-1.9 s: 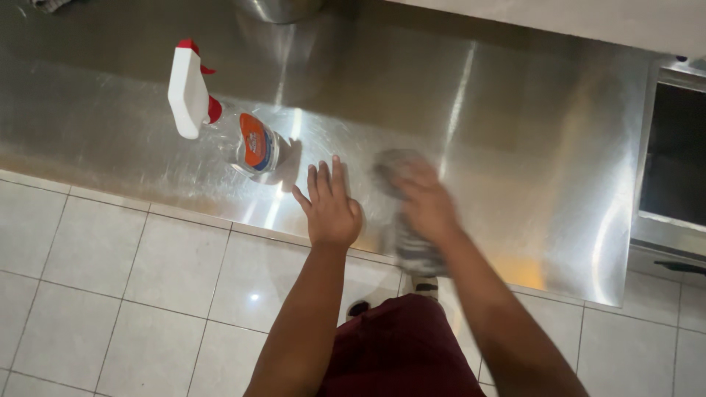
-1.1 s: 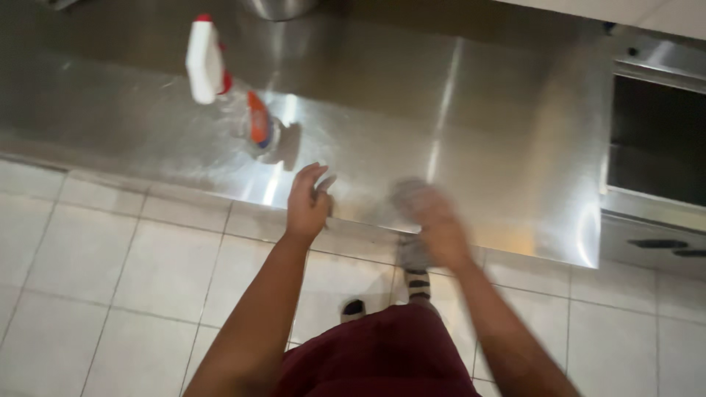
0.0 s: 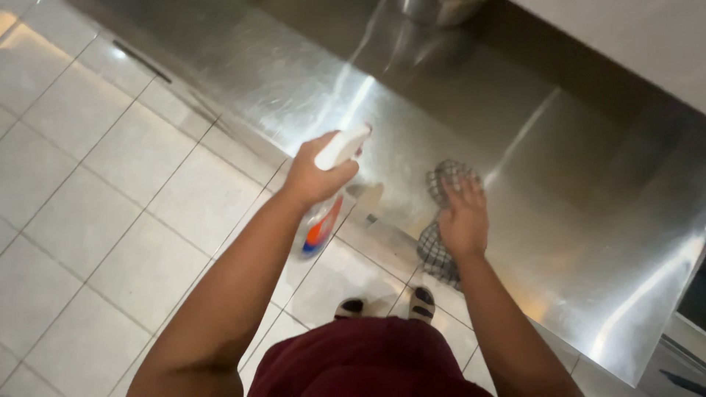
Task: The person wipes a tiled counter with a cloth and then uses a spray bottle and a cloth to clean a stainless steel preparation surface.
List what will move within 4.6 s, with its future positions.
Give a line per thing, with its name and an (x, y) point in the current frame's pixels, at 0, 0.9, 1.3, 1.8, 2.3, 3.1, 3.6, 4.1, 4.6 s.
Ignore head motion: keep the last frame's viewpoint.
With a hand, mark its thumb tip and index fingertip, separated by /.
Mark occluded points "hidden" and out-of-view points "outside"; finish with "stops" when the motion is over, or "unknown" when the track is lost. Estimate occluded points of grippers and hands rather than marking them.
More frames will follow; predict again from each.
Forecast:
clear spray bottle with white and red trigger head: (329, 193) (306, 215) (303, 239) (318, 229) (326, 232) (514, 224) (639, 228) (599, 225) (599, 225)
dark checkered cloth: (445, 224) (508, 223) (353, 133) (462, 221) (432, 186) (566, 328) (580, 333) (545, 298) (445, 198)
left hand: (352, 165)/(356, 145) (315, 209)/(280, 161) (311, 232)/(273, 192) (333, 223)/(287, 181) (347, 230)/(306, 182) (583, 229)/(587, 186) outside (580, 251)/(583, 202) (385, 245)/(366, 221)
right hand: (450, 211)/(444, 179) (523, 193)/(538, 175) (354, 120)/(345, 96) (475, 216)/(462, 199) (440, 169)/(438, 147) (586, 325)/(584, 310) (602, 325)/(594, 318) (541, 301)/(544, 272) (438, 177)/(430, 150)

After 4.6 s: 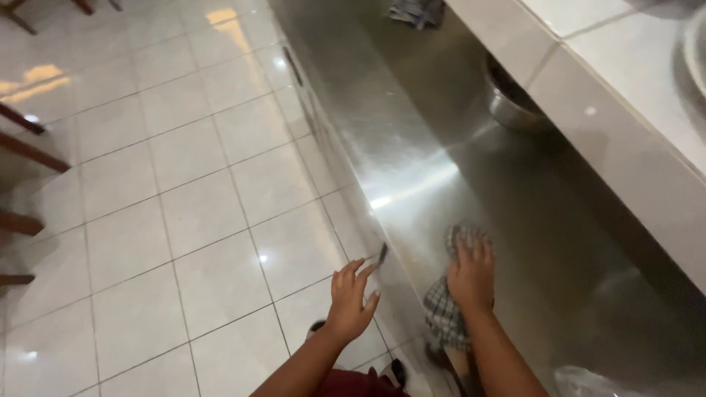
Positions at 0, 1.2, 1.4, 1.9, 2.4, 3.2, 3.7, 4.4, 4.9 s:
dark checkered cloth: (455, 289) (450, 312) (495, 301) (401, 231) (475, 256) (491, 271) (438, 289) (392, 235) (484, 311)
left hand: (378, 295)/(373, 266) (327, 272)/(330, 244) (306, 262)/(307, 234) (291, 257)/(290, 229) (277, 251)/(278, 226) (275, 256)/(278, 235) (276, 259)/(280, 238) (272, 263)/(276, 241) (300, 280)/(309, 259)
right hand: (457, 267)/(460, 240) (460, 302)/(455, 279) (505, 276)/(518, 256) (408, 226)/(399, 200) (492, 236)/(501, 219) (503, 251)/(514, 232) (452, 273)/(439, 252) (403, 235)/(394, 212) (502, 293)/(514, 269)

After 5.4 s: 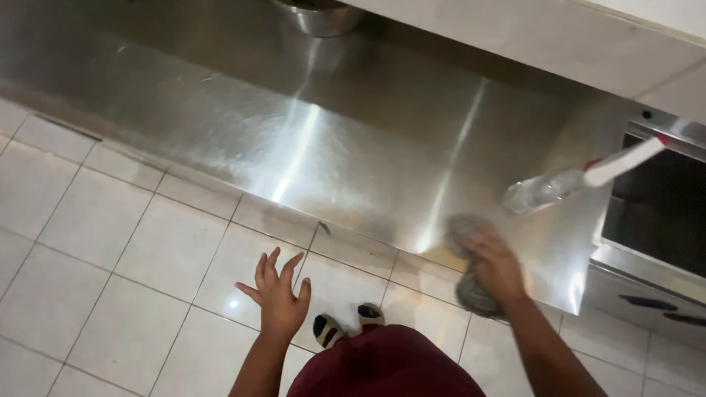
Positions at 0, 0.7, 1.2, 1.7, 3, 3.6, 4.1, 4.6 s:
dark checkered cloth: (475, 268) (533, 291) (543, 273) (439, 209) (542, 270) (426, 249) (463, 255) (319, 146)
left hand: (307, 283)/(300, 258) (361, 268)/(360, 228) (353, 258)/(361, 222) (294, 209)/(254, 182) (291, 209)/(254, 187) (294, 208)/(258, 184) (303, 210)/(263, 174) (300, 219)/(265, 178)
right hand: (481, 256)/(461, 237) (532, 281)/(513, 257) (545, 264)/(549, 233) (416, 184)/(439, 157) (543, 254)/(528, 236) (433, 264)/(418, 232) (447, 238)/(474, 210) (289, 120)/(293, 91)

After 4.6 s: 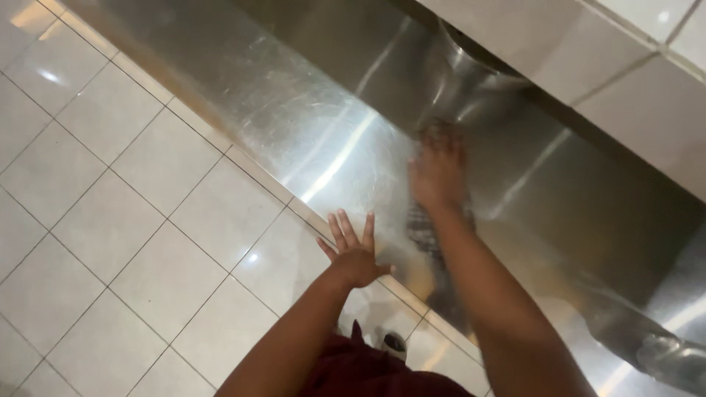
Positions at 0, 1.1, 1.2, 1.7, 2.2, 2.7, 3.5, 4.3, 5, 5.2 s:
dark checkered cloth: (437, 198) (462, 313) (501, 339) (600, 376) (451, 276) (321, 180) (531, 337) (348, 206) (451, 272) (358, 227)
left hand: (395, 271)/(367, 213) (398, 263)/(364, 207) (399, 263)/(365, 208) (401, 297)/(379, 257) (332, 310)/(302, 275) (270, 295)/(230, 266) (338, 227)/(315, 186) (322, 208)/(292, 155) (329, 209)/(299, 157) (331, 206)/(303, 154)
right hand: (413, 162)/(426, 133) (453, 305)/(441, 278) (495, 331)/(481, 298) (596, 371)/(611, 339) (419, 284)/(453, 238) (294, 199)/(312, 151) (522, 318)/(553, 297) (339, 181)/(338, 158) (473, 233)/(484, 223) (365, 207)/(369, 180)

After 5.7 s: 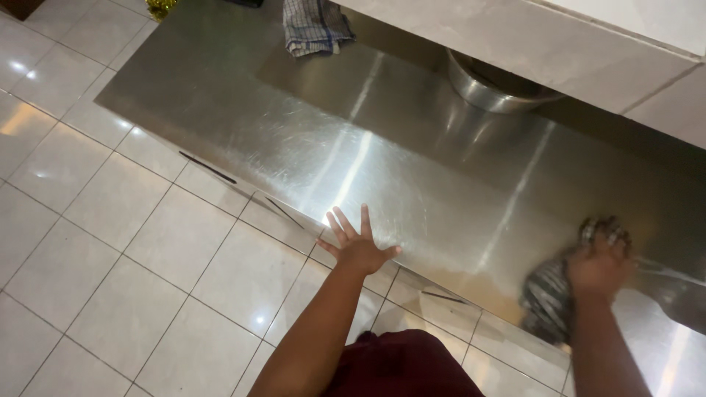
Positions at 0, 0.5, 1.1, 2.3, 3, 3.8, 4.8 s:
dark checkered cloth: (565, 281) (418, 261) (499, 276) (440, 241) (454, 295) (442, 253) (413, 255)
left hand: (402, 251)/(360, 206) (400, 250)/(360, 204) (402, 248)/(361, 204) (399, 264)/(359, 206) (390, 266)/(349, 207) (401, 263)/(358, 206) (398, 250)/(362, 204)
right hand: (582, 243)/(596, 229) (420, 256)/(415, 231) (496, 248)/(503, 230) (428, 202)/(442, 173) (452, 282)/(441, 273) (438, 227)/(444, 199) (414, 234)/(404, 212)

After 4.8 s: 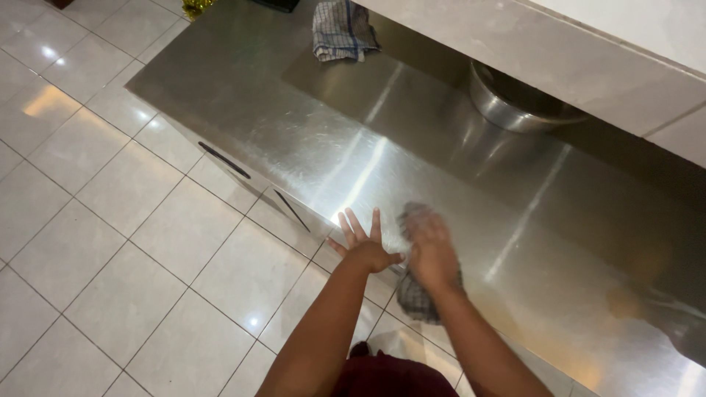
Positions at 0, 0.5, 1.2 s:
dark checkered cloth: (420, 266) (560, 299) (536, 341)
right hand: (424, 245)/(415, 222) (576, 268)/(586, 255) (535, 334)/(540, 302)

